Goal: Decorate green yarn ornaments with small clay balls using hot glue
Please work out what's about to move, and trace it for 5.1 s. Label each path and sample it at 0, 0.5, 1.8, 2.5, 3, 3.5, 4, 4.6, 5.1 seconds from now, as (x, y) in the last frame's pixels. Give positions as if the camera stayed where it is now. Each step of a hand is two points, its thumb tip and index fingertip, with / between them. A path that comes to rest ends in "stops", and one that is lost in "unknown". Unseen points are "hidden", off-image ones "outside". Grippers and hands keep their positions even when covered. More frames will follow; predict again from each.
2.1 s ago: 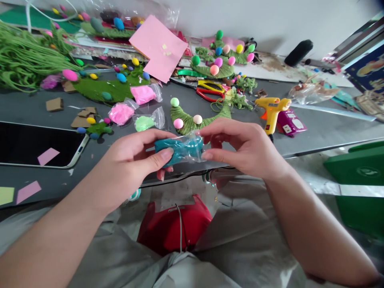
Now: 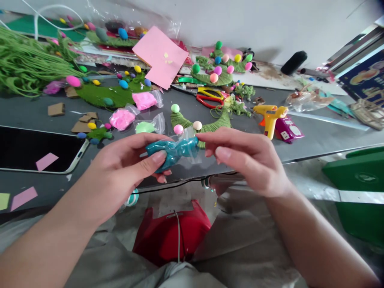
clear bag of teal clay: (173, 151) (170, 153) (167, 151) (173, 159) (183, 167) (186, 170) (186, 155) (190, 149) (190, 149)
left hand: (171, 153)/(171, 142) (169, 154)/(169, 143) (164, 153)/(162, 140) (168, 160)/(169, 147) (180, 172)/(178, 161) (180, 182)/(185, 168) (186, 161)/(186, 163) (193, 149)/(187, 155) (196, 150)/(191, 150)
right hand: (217, 152)/(199, 137) (226, 138)/(206, 139) (243, 119)/(217, 135) (208, 157)/(204, 143) (206, 181)/(203, 158) (201, 174)/(191, 159) (196, 161)/(187, 149) (200, 154)/(197, 147) (206, 148)/(202, 145)

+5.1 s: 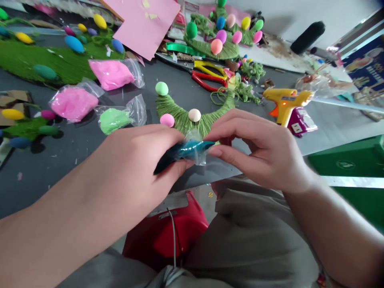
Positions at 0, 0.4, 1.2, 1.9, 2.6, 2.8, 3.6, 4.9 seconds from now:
clear bag of teal clay: (185, 153) (186, 156) (186, 155) (184, 154) (183, 161) (183, 160) (182, 155) (178, 154)
left hand: (194, 154)/(186, 153) (188, 157)/(184, 162) (185, 157)/(188, 158) (185, 158)/(186, 156) (183, 163)/(189, 163) (184, 162)/(188, 165) (181, 158)/(185, 157) (180, 155)/(182, 152)
right hand: (211, 153)/(204, 147) (202, 166)/(193, 153) (206, 163)/(200, 144) (208, 147)/(211, 150) (204, 167)/(196, 158) (198, 170)/(194, 158) (218, 146)/(217, 140) (212, 157)/(205, 139)

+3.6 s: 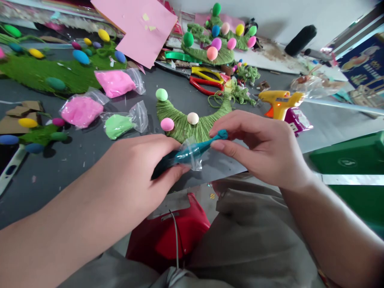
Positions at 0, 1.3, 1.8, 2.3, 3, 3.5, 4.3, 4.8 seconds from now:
clear bag of teal clay: (181, 156) (178, 155) (177, 155) (176, 155) (178, 154) (177, 154) (179, 161) (180, 164)
left hand: (181, 159)/(185, 158) (180, 156)/(181, 153) (176, 157)/(178, 153) (175, 155)/(177, 151) (175, 157)/(180, 153) (172, 157)/(177, 155) (178, 161)/(187, 159) (179, 163)/(190, 166)
right hand: (214, 146)/(213, 141) (209, 156)/(202, 141) (205, 162)/(202, 154) (200, 171)/(198, 141) (201, 156)/(190, 140) (202, 162)/(192, 146) (193, 176)/(189, 158) (208, 171)/(187, 159)

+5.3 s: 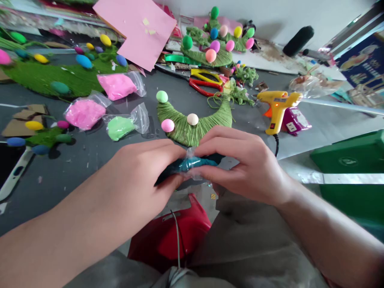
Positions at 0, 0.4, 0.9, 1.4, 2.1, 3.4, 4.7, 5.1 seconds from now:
clear bag of teal clay: (181, 166) (178, 157) (176, 158) (170, 159) (171, 159) (173, 162) (173, 162) (177, 168)
small piece of teal clay: hidden hidden hidden hidden hidden hidden (207, 152) (229, 129)
left hand: (180, 165)/(189, 168) (179, 160)/(187, 152) (178, 159)/(182, 158) (170, 157)/(179, 158) (168, 160)/(178, 159) (171, 162)/(176, 165) (177, 166)/(174, 168) (168, 172)/(173, 172)
right hand: (194, 169)/(193, 163) (213, 147)/(207, 137) (206, 153)/(195, 150) (215, 144)/(209, 131) (217, 139)/(199, 131) (197, 164)/(198, 147) (200, 161)/(202, 150) (229, 125)/(227, 119)

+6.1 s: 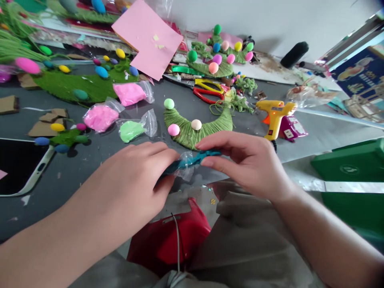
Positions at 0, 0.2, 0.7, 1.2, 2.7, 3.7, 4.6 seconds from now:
clear bag of teal clay: (181, 164) (181, 165) (174, 162) hidden (149, 149) stops
small piece of teal clay: (211, 154) (206, 156) (229, 137) (181, 158) hidden (199, 167) (229, 141)
left hand: (171, 171)/(176, 172) (169, 171)/(177, 172) (158, 172)/(172, 148) (152, 76)/(185, 93) unknown
right hand: (202, 162)/(201, 150) (195, 166)/(193, 156) (216, 156)/(224, 129) (194, 183)/(171, 116) (174, 222)/(155, 142) (190, 188)/(193, 146) (217, 148)/(215, 136)

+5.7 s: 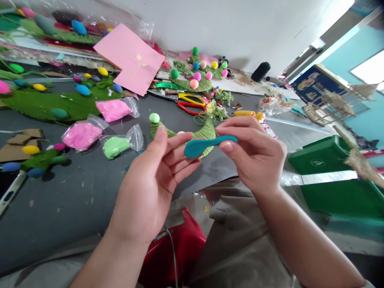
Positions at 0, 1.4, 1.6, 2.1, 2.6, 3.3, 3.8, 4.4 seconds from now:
small piece of teal clay: (205, 146) (229, 139) (208, 146) (218, 148) (233, 128) (205, 156) (197, 167) (204, 142)
left hand: (171, 128)/(193, 135) (147, 123)/(195, 134) (146, 123)/(193, 136) (137, 125)/(184, 128) (118, 117)/(185, 126) (196, 146)/(198, 140) (199, 148)/(200, 152) (149, 126)/(198, 138)
right hand: (216, 146)/(215, 135) (219, 147)/(208, 129) (207, 152)/(198, 139) (212, 153)/(203, 139) (234, 128)/(216, 127) (200, 162)/(191, 145) (189, 193)/(185, 146) (203, 155)/(200, 140)

